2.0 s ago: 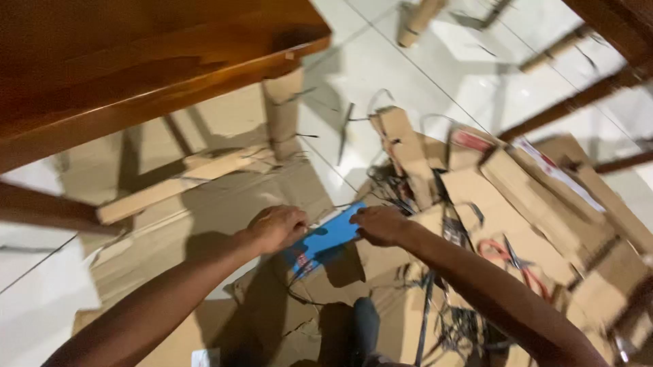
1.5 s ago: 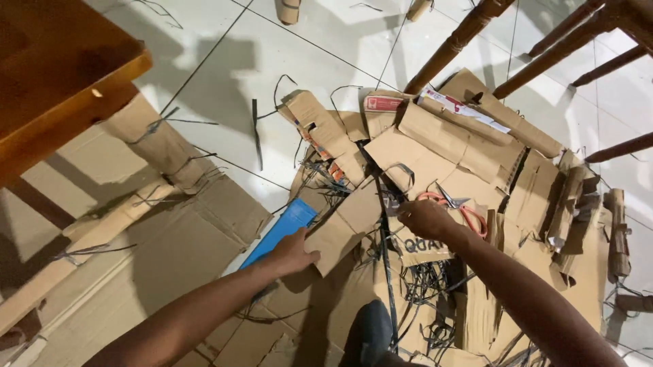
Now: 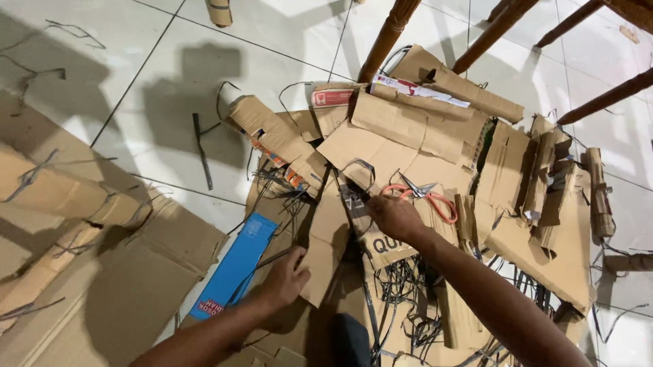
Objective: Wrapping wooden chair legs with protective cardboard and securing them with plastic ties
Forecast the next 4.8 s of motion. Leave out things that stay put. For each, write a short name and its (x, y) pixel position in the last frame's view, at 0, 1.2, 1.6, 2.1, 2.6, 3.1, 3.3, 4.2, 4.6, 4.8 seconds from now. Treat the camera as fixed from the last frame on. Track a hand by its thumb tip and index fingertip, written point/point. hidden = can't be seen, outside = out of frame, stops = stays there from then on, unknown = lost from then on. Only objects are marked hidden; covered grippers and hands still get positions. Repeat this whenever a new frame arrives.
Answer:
brown cardboard strip: (416, 128) (376, 149) (350, 139) (216, 165) (171, 298) outside outside outside outside outside
left hand: (310, 268)/(307, 251) (321, 165)/(310, 161) (305, 151)/(285, 150) (144, 156)/(134, 153) (145, 290)/(151, 291) outside outside outside outside outside
right hand: (368, 207)/(370, 207) (361, 167)/(364, 146) (350, 145)/(359, 132) (260, 159)/(285, 165) (212, 277)/(213, 270) outside outside outside (47, 310)/(17, 308) outside

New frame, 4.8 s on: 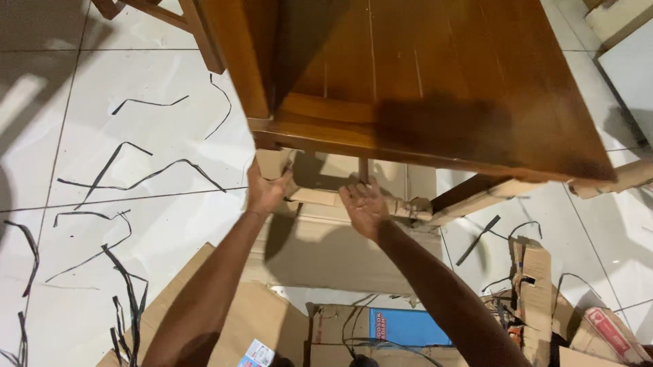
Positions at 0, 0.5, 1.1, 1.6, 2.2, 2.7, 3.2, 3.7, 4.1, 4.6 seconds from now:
brown cardboard strip: (272, 165) (307, 174) (304, 176) (308, 181) (311, 183) (316, 178) (318, 176) (320, 174) (318, 175) (323, 170)
left hand: (292, 171)/(281, 155) (327, 180)/(315, 162) (329, 183)/(318, 167) (335, 184)/(324, 168) (328, 187)/(320, 168) (327, 181)/(318, 166) (327, 185)/(319, 169) (327, 184)/(320, 167) (327, 183)/(323, 166) (323, 187)/(310, 154)
right hand: (352, 194)/(359, 184) (322, 218)/(328, 190) (329, 201)/(332, 189) (296, 228)/(313, 204) (304, 225)/(302, 220) (310, 207)/(313, 207) (299, 205)/(303, 198) (306, 208)/(309, 197) (320, 191)/(335, 167) (297, 165)/(303, 150)

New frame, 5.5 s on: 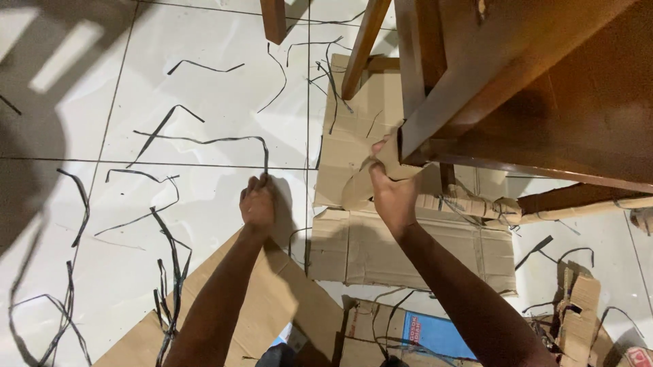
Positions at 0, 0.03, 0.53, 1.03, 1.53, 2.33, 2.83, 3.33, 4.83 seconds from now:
brown cardboard strip: (396, 163) (398, 165) (405, 175) (402, 182) (403, 183) (404, 188) stops
black plastic tie: (216, 141) (219, 141) (244, 170) (358, 164) (371, 151) (377, 152) (406, 171) (404, 185) (387, 193)
left hand: (272, 192)/(271, 179) (264, 193)/(265, 186) (269, 211)/(271, 197) (339, 179)/(341, 177) (361, 158)/(366, 158) (361, 155)/(366, 156) (366, 157)/(373, 158) (365, 156)/(370, 157) (376, 206)/(380, 201)
right hand: (373, 160)/(375, 147) (373, 160)/(377, 146) (364, 166)/(381, 148) (373, 182)/(388, 171) (367, 178)/(385, 165) (402, 172)/(405, 175) (405, 174)/(405, 173) (402, 213)/(395, 209) (379, 210)/(377, 204)

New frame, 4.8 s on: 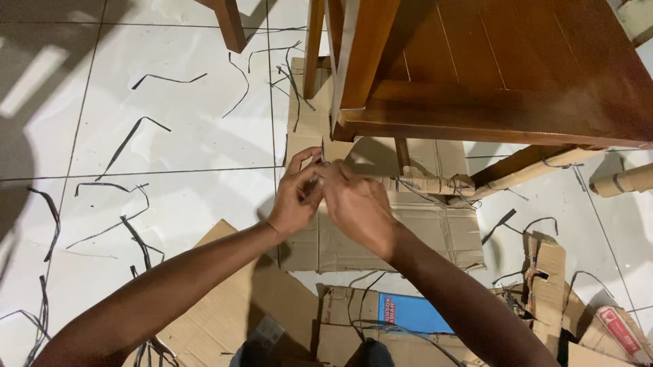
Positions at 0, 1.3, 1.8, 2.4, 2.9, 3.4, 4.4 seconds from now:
black plastic tie: (324, 162) (334, 167) (340, 170) (347, 171) (340, 172) (335, 167) (333, 175)
left hand: (325, 181)/(328, 176) (337, 197)/(338, 192) (330, 172)/(330, 171) (335, 169)/(335, 169) (333, 170)/(336, 169) (328, 171)/(332, 169) (319, 171)/(324, 172)
right hand: (323, 181)/(322, 176) (347, 185)/(333, 174) (352, 181)/(346, 177) (356, 196)/(350, 188) (348, 180)/(341, 170) (345, 179)/(338, 174) (346, 175)/(343, 177)

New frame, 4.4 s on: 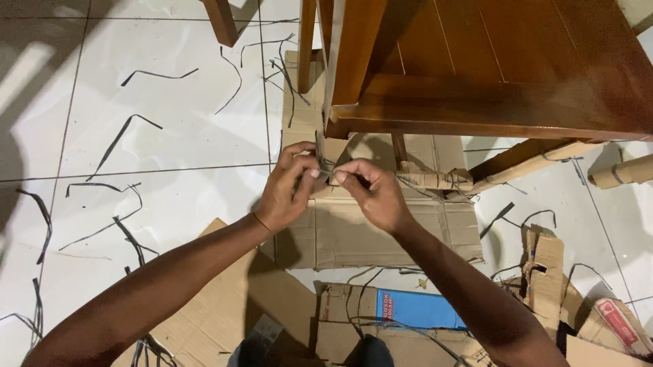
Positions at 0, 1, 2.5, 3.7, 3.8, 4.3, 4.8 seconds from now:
black plastic tie: (326, 171) (328, 160) (330, 154) (322, 158) (320, 166) (320, 160) (323, 161)
left hand: (311, 167)/(316, 168) (300, 159)/(303, 160) (306, 150)/(315, 156) (304, 158)/(317, 166) (302, 168)/(315, 174) (302, 159)/(318, 156) (315, 157)/(322, 157)
right hand: (340, 171)/(336, 173) (358, 152)/(356, 151) (362, 162)/(355, 156) (333, 170)/(322, 156) (329, 167)/(317, 156) (326, 163)/(321, 163) (326, 164)/(322, 161)

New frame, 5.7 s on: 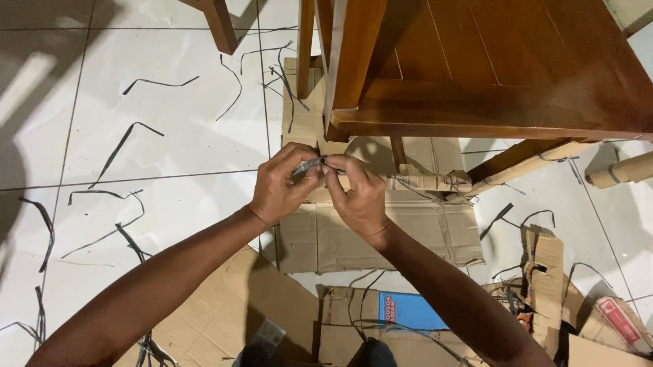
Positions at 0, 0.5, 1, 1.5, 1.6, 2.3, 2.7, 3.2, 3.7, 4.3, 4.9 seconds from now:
black plastic tie: (318, 162) (321, 161) (319, 165) (320, 161) (320, 161) (323, 165) (324, 169) (325, 169) (326, 175) (326, 175) hidden
left hand: (315, 164)/(316, 165) (313, 163)/(317, 163) (311, 162)/(313, 160) (313, 167)/(317, 168) (312, 164)/(315, 167) (311, 150)/(313, 152) (312, 150)/(314, 154) (309, 146)/(312, 150) (323, 182)/(322, 182) (421, 247)/(417, 258) (470, 360)/(453, 357)
right hand: (329, 165)/(327, 162) (328, 167)/(323, 164) (328, 174)/(323, 169) (327, 174)/(323, 167) (329, 175)/(323, 169) (339, 190)/(330, 182) (339, 202)/(327, 195) (332, 216)/(320, 209) (332, 224)/(324, 224) (435, 273)/(428, 272) outside

